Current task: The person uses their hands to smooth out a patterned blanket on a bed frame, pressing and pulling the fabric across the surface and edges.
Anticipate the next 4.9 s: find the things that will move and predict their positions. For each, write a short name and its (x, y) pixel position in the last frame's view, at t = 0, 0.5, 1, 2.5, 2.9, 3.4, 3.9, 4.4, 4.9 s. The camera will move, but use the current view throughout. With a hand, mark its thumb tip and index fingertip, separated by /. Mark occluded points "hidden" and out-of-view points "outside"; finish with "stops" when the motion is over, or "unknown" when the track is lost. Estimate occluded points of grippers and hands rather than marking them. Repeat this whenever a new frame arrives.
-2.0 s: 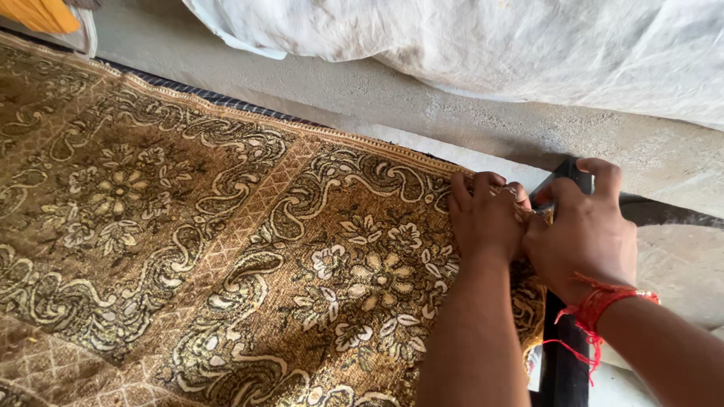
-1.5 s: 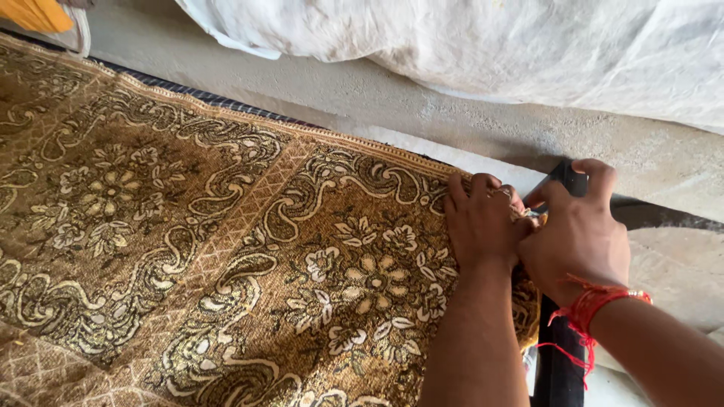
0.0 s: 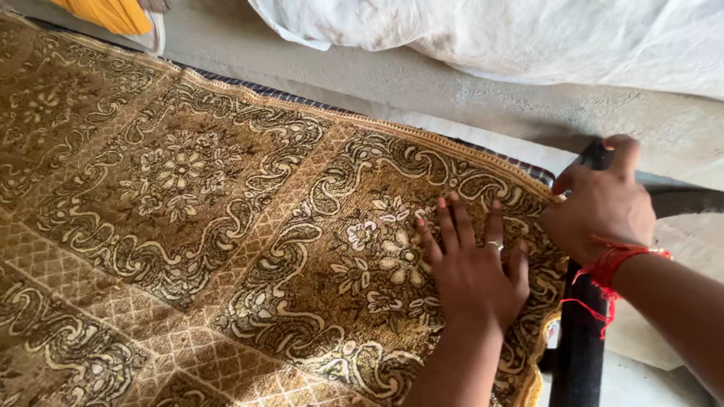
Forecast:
brown and gold floral patterned blanket: (240, 246) (239, 237) (239, 240) (224, 235) (224, 248) (231, 248) (231, 239) (218, 239) (207, 241)
left hand: (523, 240)/(491, 198) (487, 216)/(479, 202) (453, 228)/(453, 211) (480, 304)/(452, 255) (531, 368)/(472, 289) (504, 365)/(477, 316) (518, 362)/(510, 337) (510, 373)/(501, 328) (462, 381)/(451, 318)
right hand: (557, 221)/(559, 196) (487, 220)/(480, 212) (488, 225)/(492, 211) (481, 300)/(485, 249) (481, 298)/(489, 250) (475, 300)/(489, 253) (465, 280)/(492, 252) (463, 281)/(492, 245) (469, 283)/(494, 242)

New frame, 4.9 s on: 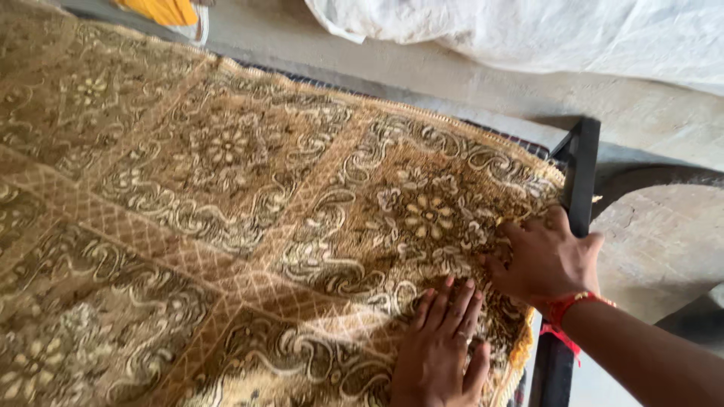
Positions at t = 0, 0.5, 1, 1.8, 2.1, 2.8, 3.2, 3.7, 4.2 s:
brown and gold floral patterned blanket: (260, 228) (262, 225) (270, 207) (248, 209) (245, 209) (204, 228) (195, 236) (183, 241) (180, 238)
left hand: (483, 341)/(471, 292) (475, 330)/(463, 289) (475, 317)/(466, 274) (463, 310)/(455, 264) (459, 308)/(452, 262) (463, 311)/(452, 265) (471, 323)/(463, 257) (477, 344)/(440, 288) (476, 346)/(454, 311)
right hand: (485, 262)/(505, 229) (480, 264)/(495, 227) (474, 263)/(497, 234) (462, 256)/(489, 229) (458, 256)/(485, 229) (471, 265)/(481, 232) (456, 319)/(465, 268) (454, 294)/(464, 273) (462, 294)/(466, 276)

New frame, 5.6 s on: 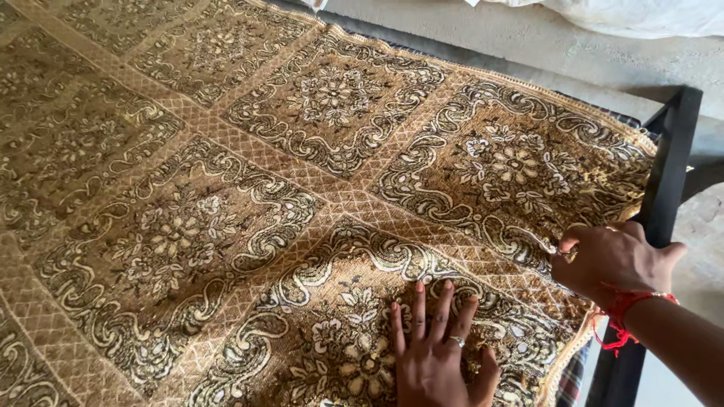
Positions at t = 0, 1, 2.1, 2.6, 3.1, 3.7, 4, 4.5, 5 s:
brown and gold floral patterned blanket: (283, 203) (272, 214) (242, 229) (232, 243) (233, 257) (240, 242) (232, 253) (239, 254) (231, 266)
left hand: (484, 342)/(466, 294) (487, 310)/(462, 261) outside/(524, 363) (451, 406)/(429, 342) (456, 403)/(433, 340) (449, 406)/(431, 336) (451, 397)/(434, 331) (456, 394)/(433, 333) outside/(430, 346)
right hand: (551, 263)/(562, 251) (503, 324)/(519, 280) (523, 306)/(524, 264) (516, 277)/(533, 252) (520, 274)/(536, 247) (522, 287)/(534, 254) (461, 383)/(459, 325) outside/(482, 370) (465, 406)/(479, 362)

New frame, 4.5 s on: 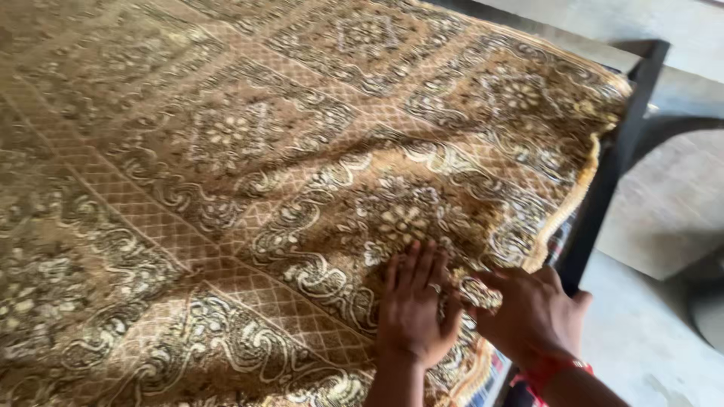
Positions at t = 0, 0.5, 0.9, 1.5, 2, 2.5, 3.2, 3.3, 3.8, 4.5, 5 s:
brown and gold floral patterned blanket: (271, 175) (265, 183) (247, 185) (244, 191) (230, 205) (244, 209) (246, 214) (248, 216) (258, 215) (251, 210) (271, 215)
left hand: (456, 293)/(437, 250) (469, 309)/(435, 254) (463, 363)/(441, 294) (476, 377)/(460, 319) (471, 390)/(480, 350) outside/(434, 344) outside/(420, 345) outside/(423, 346) (473, 403)/(460, 341) (483, 388)/(472, 332) outside/(465, 366)
right hand: (467, 312)/(477, 278) (463, 303)/(474, 272) (460, 307)/(473, 275) (472, 308)/(476, 269) (462, 301)/(481, 288) (511, 293)/(519, 285) (501, 301)/(510, 272) (490, 317)/(499, 273) (473, 344)/(480, 323) (472, 328)/(491, 309) (512, 333)/(499, 313)

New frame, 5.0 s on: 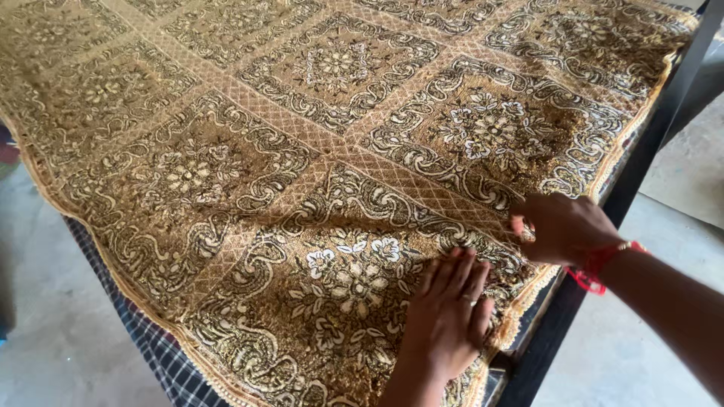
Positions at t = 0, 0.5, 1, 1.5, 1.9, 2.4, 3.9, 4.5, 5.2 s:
brown and gold floral patterned blanket: (330, 138) (339, 132) (330, 131) (334, 133) (342, 129) (340, 133) (334, 121) (323, 133) (324, 132)
left hand: (495, 296)/(486, 260) (501, 346)/(473, 287) (490, 354)/(480, 298) outside/(474, 336) outside/(466, 348) outside/(471, 350) outside outside/(478, 406) outside/(447, 397)
right hand: (528, 244)/(517, 231) (497, 291)/(507, 266) (500, 271)/(504, 271) (500, 285)/(514, 277) (503, 277)/(507, 269) (473, 344)/(483, 313) (483, 333)/(511, 326) (487, 327)/(495, 287) (490, 322)/(496, 291)

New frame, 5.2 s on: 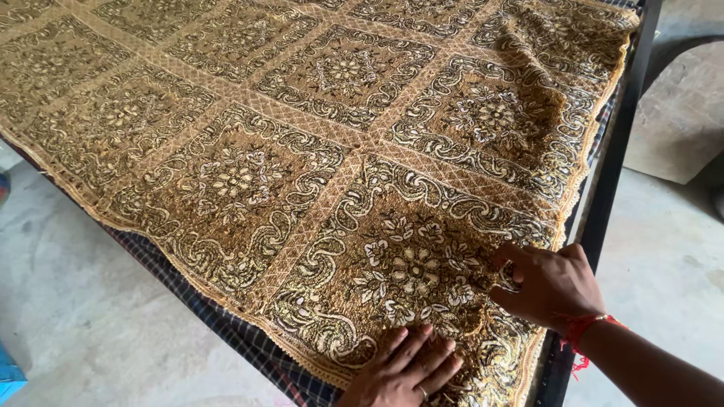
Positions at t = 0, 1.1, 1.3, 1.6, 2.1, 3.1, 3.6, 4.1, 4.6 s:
brown and gold floral patterned blanket: (334, 130) (326, 137) (328, 126) (328, 119) (319, 106) stops
left hand: outside/(459, 363) (449, 339)/(416, 287) (448, 334)/(416, 283) (434, 328)/(417, 287) (356, 263)/(324, 205) (211, 168)/(205, 122) (171, 116)/(151, 76) (142, 90)/(127, 54) (123, 75)/(112, 43)
right hand: (493, 292)/(496, 265) (483, 293)/(489, 264) (481, 288)/(487, 257) (475, 290)/(479, 254) (403, 280)/(393, 228) (272, 183)/(294, 142) (211, 128)/(222, 91) (198, 107)/(209, 72) (157, 66)/(168, 40)

